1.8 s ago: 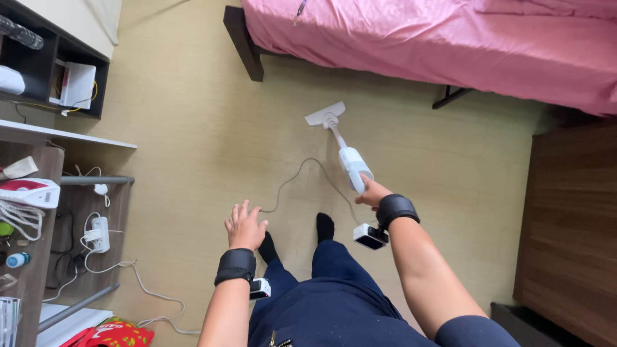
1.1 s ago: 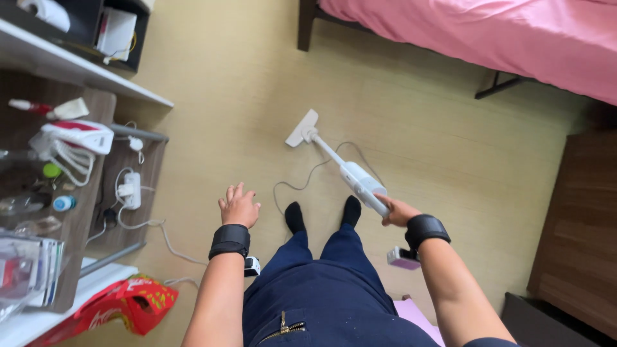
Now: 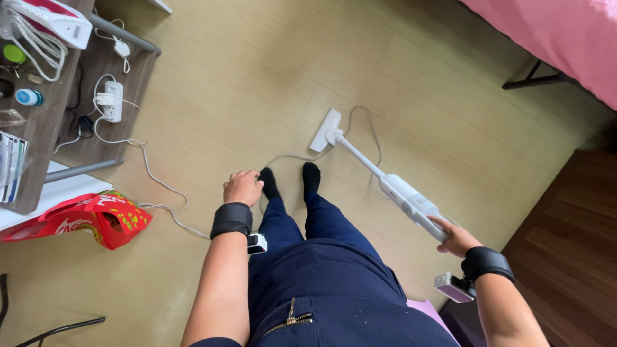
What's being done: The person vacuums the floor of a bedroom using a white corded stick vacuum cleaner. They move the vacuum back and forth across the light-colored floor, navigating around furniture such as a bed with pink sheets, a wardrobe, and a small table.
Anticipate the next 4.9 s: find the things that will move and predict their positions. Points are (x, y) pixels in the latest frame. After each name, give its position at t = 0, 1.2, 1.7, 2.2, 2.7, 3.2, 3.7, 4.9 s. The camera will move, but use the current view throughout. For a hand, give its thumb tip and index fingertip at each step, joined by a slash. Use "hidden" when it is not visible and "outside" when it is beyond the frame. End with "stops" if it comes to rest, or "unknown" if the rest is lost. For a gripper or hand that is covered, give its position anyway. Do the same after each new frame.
white corded stick vacuum cleaner: (395, 188) (282, 134) (268, 139) (334, 163) (299, 151) (219, 148) (198, 182) (267, 114)
left hand: (261, 183)/(257, 175) (211, 182)/(207, 175) (218, 178)/(216, 172) (253, 173)/(252, 167) (236, 174)/(235, 167) (209, 174)/(204, 165) (198, 220)/(196, 200) (281, 145)/(280, 133)
right hand: (440, 250)/(428, 216) (323, 177)/(304, 150) (309, 181)/(292, 171) (379, 208)/(364, 204) (333, 193)/(328, 196) (234, 200)/(233, 199) (216, 241)/(207, 245) (404, 125)/(391, 118)

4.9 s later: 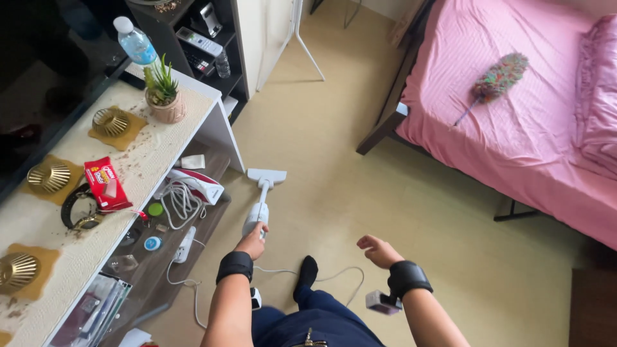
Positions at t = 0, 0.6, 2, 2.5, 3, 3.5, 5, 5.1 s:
white corded stick vacuum cleaner: (259, 211) (259, 178) (276, 122) (276, 119) (267, 107) (264, 106) (264, 147) (262, 151)
left hand: (263, 240)/(266, 229) (263, 204)/(265, 191) (282, 142)/(283, 136) (284, 139)/(277, 127) (269, 131)/(264, 119) (264, 129)/(256, 118) (263, 186)/(250, 171) (259, 190)/(247, 175)
right hand: (367, 251)/(359, 243) (359, 215)/(351, 208) (391, 147)/(383, 144) (390, 146)/(382, 143) (384, 133)/(378, 131) (375, 122)/(368, 120) (382, 131)/(375, 129) (382, 132)/(375, 130)

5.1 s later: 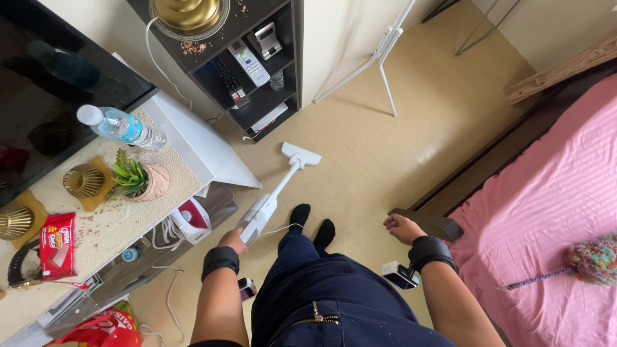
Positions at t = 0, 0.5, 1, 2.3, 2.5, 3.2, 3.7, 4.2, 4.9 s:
white corded stick vacuum cleaner: (264, 205) (255, 221) (269, 222) (267, 178) (268, 193) (225, 249) (217, 259) (224, 239) (250, 226)
left hand: (246, 249)/(241, 226) (225, 261)/(227, 242) (242, 256)/(244, 239) (251, 205)/(253, 193) (249, 221)/(252, 207) (193, 282)/(204, 265) (177, 278)/(192, 269) (185, 259)/(201, 240) (227, 261)/(227, 242)
right hand: (391, 231)/(385, 224) (397, 243)/(391, 235) (404, 255)/(398, 247) (332, 228)/(326, 222) (334, 241)/(329, 234) (284, 271)/(279, 264) (289, 274)/(282, 267) (294, 286)/(289, 276) (301, 310)/(296, 301)

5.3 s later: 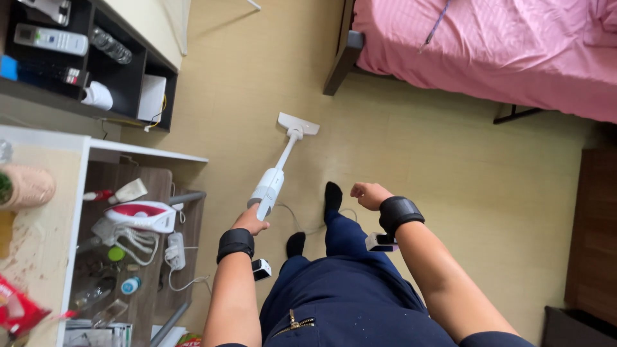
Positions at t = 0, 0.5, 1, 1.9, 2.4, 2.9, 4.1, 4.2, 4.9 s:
white corded stick vacuum cleaner: (272, 180) (255, 217) (246, 234) (374, 202) (410, 183) (428, 139) (525, 143) (545, 148) (569, 193)
left hand: (268, 224)/(263, 207) (232, 265)/(236, 240) (211, 275)/(219, 251) (350, 227)/(354, 212) (386, 209)/(387, 189) (393, 152)/(404, 138) (493, 148)/(500, 136) (515, 155)/(527, 144) (539, 216)/(545, 193)
right hand: (362, 199)/(354, 195) (351, 219)/(341, 216) (368, 230)/(359, 224) (489, 263)/(478, 254) (520, 267)/(510, 256) (534, 238)/(526, 229) (599, 221)/(589, 212) outside/(613, 208) outside

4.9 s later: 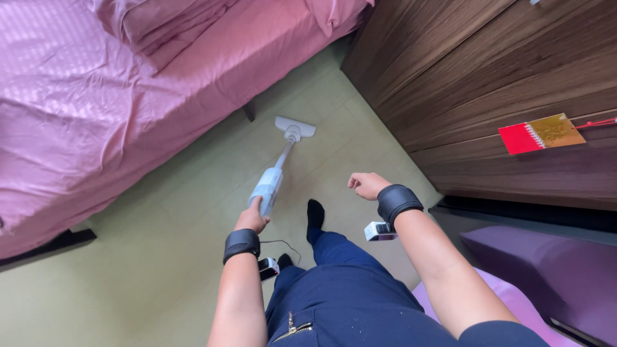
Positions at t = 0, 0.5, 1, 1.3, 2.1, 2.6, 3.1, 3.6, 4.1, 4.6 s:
white corded stick vacuum cleaner: (271, 179) (245, 247) (219, 294) (226, 271) (268, 246) (250, 285) (262, 273) (315, 229) (327, 217) (333, 215)
left hand: (269, 219)/(260, 196) (232, 306)/(229, 281) outside/(191, 337) (198, 333)/(199, 308) (266, 293)/(256, 275) outside/(224, 329) (230, 330)/(232, 309) (301, 273)/(294, 258) (313, 260)/(306, 245) (322, 255)/(313, 242)
right hand: (360, 189)/(351, 185) (332, 226)/(324, 222) (331, 250)/(323, 246) (350, 257)/(342, 252) (366, 269)/(357, 263) (367, 272)/(358, 265) (376, 274)/(366, 267) (393, 276)/(384, 269) (406, 272)/(397, 265) (410, 271)/(401, 263)

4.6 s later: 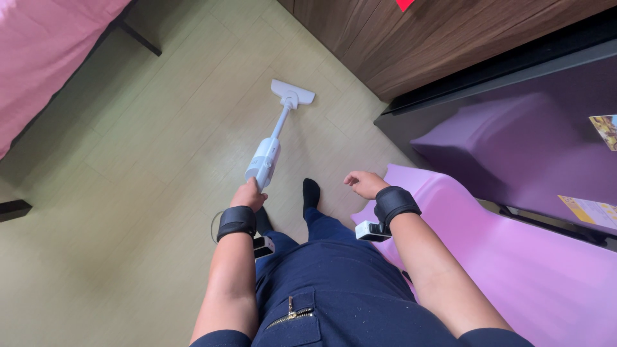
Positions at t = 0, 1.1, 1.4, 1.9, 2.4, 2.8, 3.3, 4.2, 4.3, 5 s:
white corded stick vacuum cleaner: (267, 151) (276, 138) (277, 131) (279, 118) (282, 138) (287, 157) (324, 150) (368, 139) (367, 140) (322, 160)
left hand: (266, 195)/(254, 185) (279, 186)/(266, 174) (281, 178)/(267, 166) (283, 170)/(271, 153) (271, 189)/(268, 172) (268, 203)/(269, 187) (301, 186)/(306, 173) (350, 176)/(349, 159) (350, 177)/(346, 161) (299, 198)/(295, 183)
right hand: (355, 187)/(347, 182) (351, 185)/(342, 181) (350, 181)/(341, 177) (345, 177)/(336, 173) (316, 181)/(310, 173) (324, 191)/(317, 187) (363, 181)/(355, 176) (414, 184)/(409, 177) (411, 186)/(406, 180) (380, 198)/(379, 192)

